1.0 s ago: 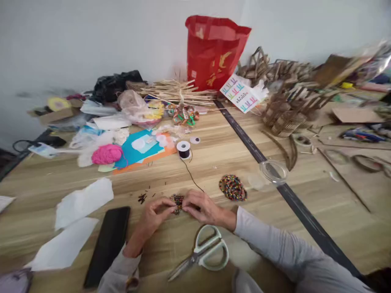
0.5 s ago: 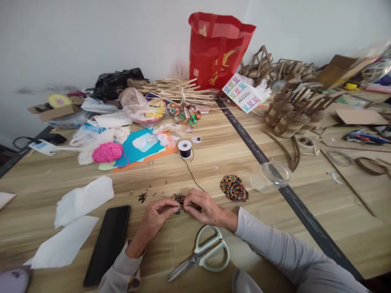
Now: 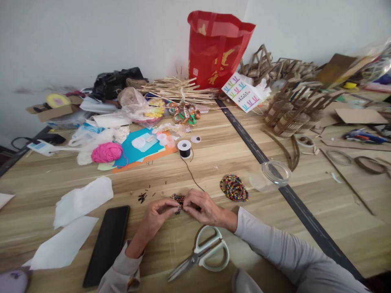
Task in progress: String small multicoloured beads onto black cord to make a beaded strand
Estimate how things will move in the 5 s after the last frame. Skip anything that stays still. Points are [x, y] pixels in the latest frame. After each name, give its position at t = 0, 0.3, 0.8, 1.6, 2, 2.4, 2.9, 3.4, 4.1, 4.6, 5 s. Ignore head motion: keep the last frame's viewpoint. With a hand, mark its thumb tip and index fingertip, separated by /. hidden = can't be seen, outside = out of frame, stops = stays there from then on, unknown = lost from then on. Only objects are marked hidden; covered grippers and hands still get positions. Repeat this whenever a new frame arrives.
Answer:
right hand: [185, 207]/[185, 210] [185, 208]/[185, 211] [185, 208]/[185, 211] [184, 208]/[185, 211] [184, 209]/[184, 212] [183, 211]/[183, 212] [182, 214]/[183, 213] [192, 199]/[192, 205] [208, 177]/[200, 185] [176, 223]/[176, 211] [181, 214]/[181, 215]

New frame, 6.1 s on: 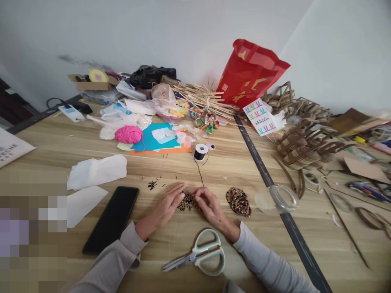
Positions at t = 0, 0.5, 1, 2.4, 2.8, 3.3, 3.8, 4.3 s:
left hand: [184, 195]/[189, 186] [190, 209]/[194, 191] [191, 214]/[198, 195] [188, 195]/[186, 202] [194, 209]/[188, 218] [192, 208]/[190, 215] [191, 208]/[189, 213] [190, 208]/[187, 213]
right hand: [196, 197]/[195, 200] [197, 196]/[196, 200] [197, 194]/[198, 198] [200, 204]/[200, 206] [196, 208]/[196, 211] [194, 212]/[194, 211] stops

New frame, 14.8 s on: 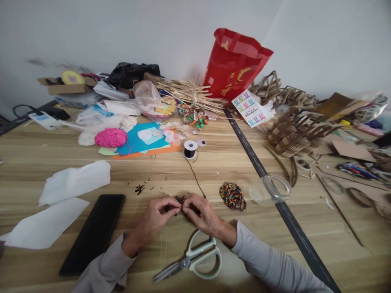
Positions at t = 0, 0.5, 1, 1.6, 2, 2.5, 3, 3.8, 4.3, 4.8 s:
right hand: [185, 209]/[185, 213] [185, 208]/[185, 213] [185, 209]/[185, 213] [184, 209]/[184, 213] [184, 210]/[184, 215] [184, 210]/[184, 214] [183, 211]/[183, 211] [181, 216]/[183, 214] [181, 221]/[185, 215] [182, 214]/[182, 215]

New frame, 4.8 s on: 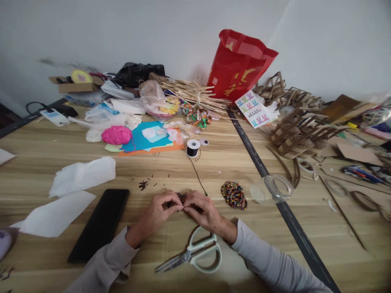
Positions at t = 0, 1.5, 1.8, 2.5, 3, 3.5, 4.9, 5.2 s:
left hand: [183, 205]/[181, 210] [177, 210]/[178, 214] [176, 210]/[178, 214] [175, 207]/[178, 210] [177, 204]/[180, 206] [177, 205]/[182, 205] [180, 203]/[182, 207] [181, 204]/[182, 207]
right hand: [184, 209]/[184, 211] [188, 199]/[189, 203] [188, 199]/[189, 203] [188, 200]/[188, 204] [187, 202]/[187, 206] [186, 204]/[187, 209] stops

